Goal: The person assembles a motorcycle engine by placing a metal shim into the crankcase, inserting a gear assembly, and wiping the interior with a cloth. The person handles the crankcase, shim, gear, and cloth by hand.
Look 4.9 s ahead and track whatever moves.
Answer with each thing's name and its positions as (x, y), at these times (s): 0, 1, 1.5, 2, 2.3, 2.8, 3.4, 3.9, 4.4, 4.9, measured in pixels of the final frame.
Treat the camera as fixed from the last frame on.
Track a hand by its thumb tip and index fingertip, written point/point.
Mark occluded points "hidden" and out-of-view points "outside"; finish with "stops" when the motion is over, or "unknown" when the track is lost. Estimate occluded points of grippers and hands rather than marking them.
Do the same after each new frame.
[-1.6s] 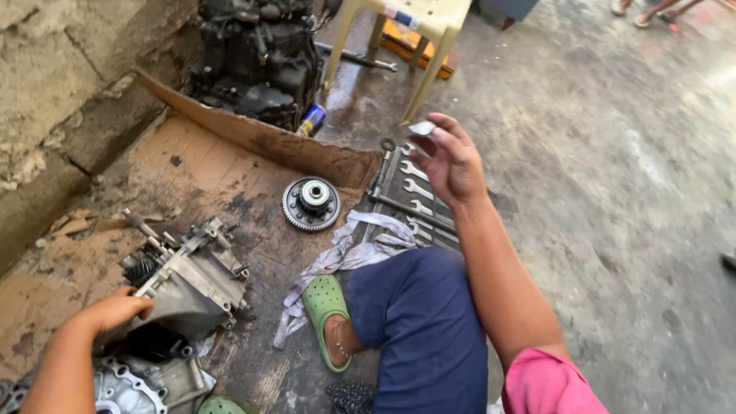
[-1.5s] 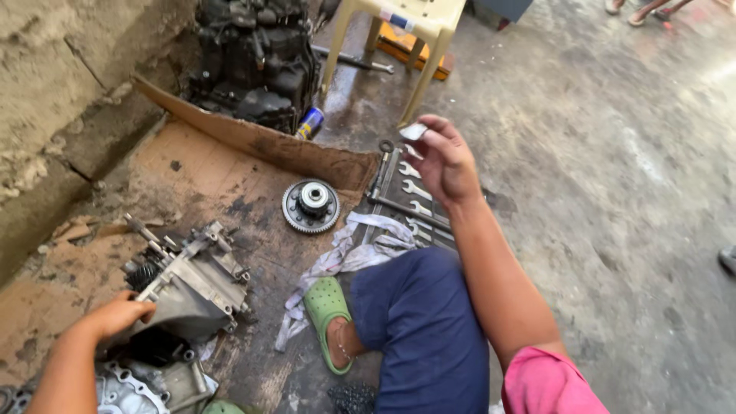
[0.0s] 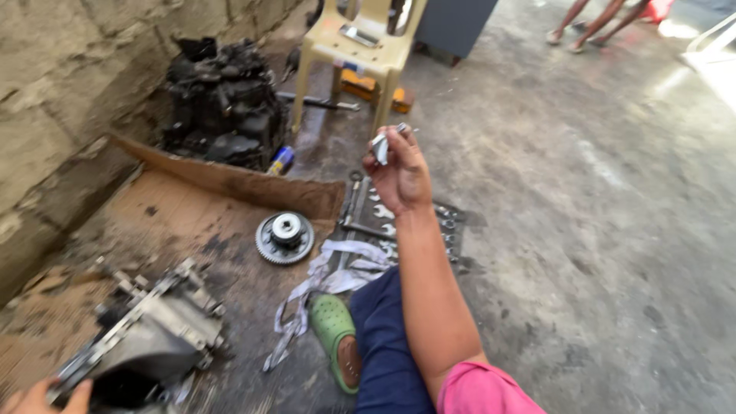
curved metal shim: (382, 147) (337, 165) (293, 200) (236, 254) (226, 268) (195, 296) (192, 298) (189, 297) (221, 292) (220, 292)
silver crankcase half with gears: (144, 334) (107, 357) (120, 349) (115, 348) (27, 378) stops
left hand: (88, 380)/(54, 372) (67, 396)/(34, 386) (70, 396)/(37, 384) (68, 396)/(36, 386) (68, 368)/(20, 353) (208, 323)/(176, 281) (164, 316)/(184, 291) (168, 328)/(171, 295) (206, 337)/(202, 303) (208, 343)/(203, 308)
right hand: (394, 135)/(396, 132) (349, 154)/(331, 146) (306, 183)/(291, 171) (253, 234)/(234, 220) (245, 250)/(233, 236) (212, 265)/(220, 263) (218, 270)/(214, 269) (212, 284)/(204, 278) (222, 277)/(200, 282) (223, 280)/(202, 292)

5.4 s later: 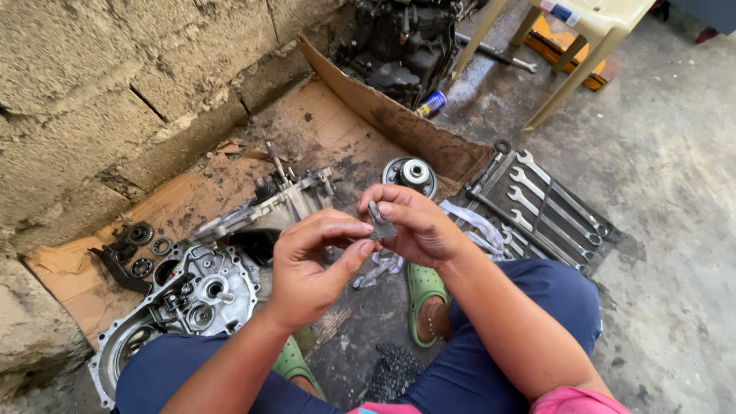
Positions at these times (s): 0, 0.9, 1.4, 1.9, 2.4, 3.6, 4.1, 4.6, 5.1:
curved metal shim: (381, 224) (381, 266) (380, 267) (377, 261) (376, 216) (383, 223) (379, 222) (382, 195) hidden
left hand: (368, 247)/(368, 233) (364, 286)/(377, 268) (362, 285)/(373, 270) (361, 278)/(368, 260) (344, 249)/(342, 227) (362, 255)/(355, 233) (354, 245)/(353, 234) (204, 194)/(207, 212) (191, 246)/(185, 250)
right hand: (386, 208)/(367, 206) (382, 250)/(363, 252) (384, 250)/(371, 253) (391, 250)/(381, 247) (405, 223)/(406, 209) (406, 229)/(415, 215) (402, 231)/(409, 218) (384, 179)/(376, 184) (414, 243)/(412, 237)

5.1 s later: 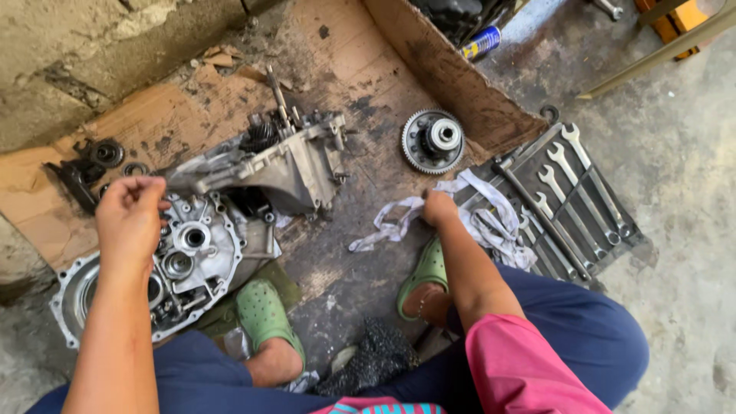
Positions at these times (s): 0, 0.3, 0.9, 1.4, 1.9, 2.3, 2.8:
silver crankcase half with gears: (270, 170) (270, 170) (250, 154) (285, 192) (295, 209) (292, 218) (292, 220)
left hand: (158, 181)/(151, 184) (169, 184)/(156, 199) (188, 205)/(190, 203) (233, 248)/(218, 237) (191, 234)/(207, 239) (183, 250)/(204, 260) (191, 251)/(209, 258)
right hand: (423, 204)/(422, 196) (367, 131)/(376, 136) (313, 126)/(311, 133) (381, 164)/(375, 162) (411, 189)/(412, 190) (446, 214)/(442, 206) (446, 160)/(436, 154)

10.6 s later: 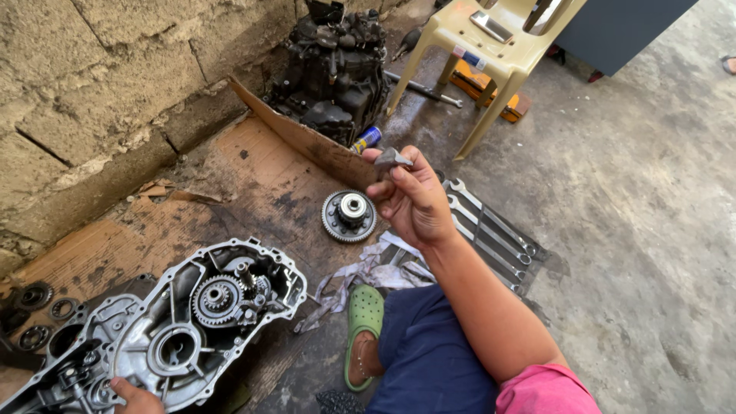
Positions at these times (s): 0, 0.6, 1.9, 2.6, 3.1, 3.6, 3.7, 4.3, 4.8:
curved metal shim: (391, 160) (314, 209) (273, 231) (278, 270) (249, 265) (262, 265) (263, 264) (258, 267) (252, 274)
silver crankcase half with gears: hidden (202, 319) (64, 349) stops
right hand: (400, 168)/(403, 164) (320, 217)/(324, 207) (281, 247)/(276, 216) (284, 278)/(275, 248) (270, 261)/(261, 242) (272, 262)/(271, 242) (273, 261)/(271, 241) (278, 268)/(273, 268) (279, 268)/(273, 262)

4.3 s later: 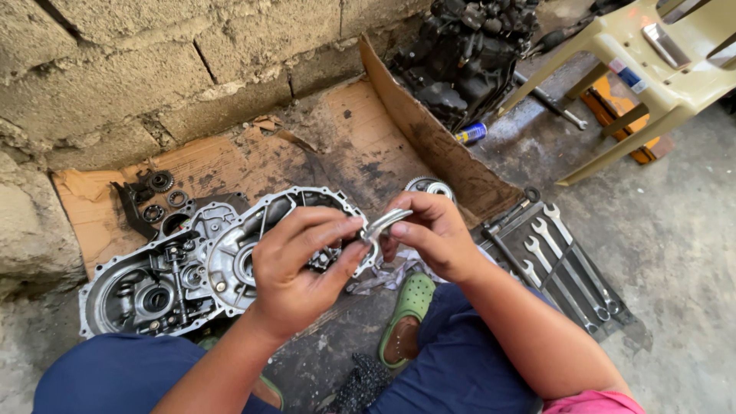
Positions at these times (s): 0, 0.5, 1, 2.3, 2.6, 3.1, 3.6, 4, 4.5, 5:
curved metal shim: (385, 222) (377, 227) (370, 230) (374, 236) (377, 237) (374, 243) (378, 250) (389, 244) (382, 282) (384, 273)
left hand: (363, 244)/(359, 219) (355, 243)/(352, 224) (342, 239)/(342, 218) (348, 251)/(346, 229) (354, 260)/(349, 239) (347, 254)/(340, 238) (348, 251)/(349, 239) (370, 271)/(363, 238) (384, 302)/(380, 288) (368, 293)/(378, 289)
right hand: (396, 230)/(388, 228) (399, 230)/(392, 222) (395, 238)/(385, 220) (403, 242)/(395, 224) (401, 238)/(388, 219) (404, 245)/(390, 227) (411, 260)/(397, 235) (404, 253)/(400, 231) (400, 304)/(398, 276) (396, 295)/(401, 287)

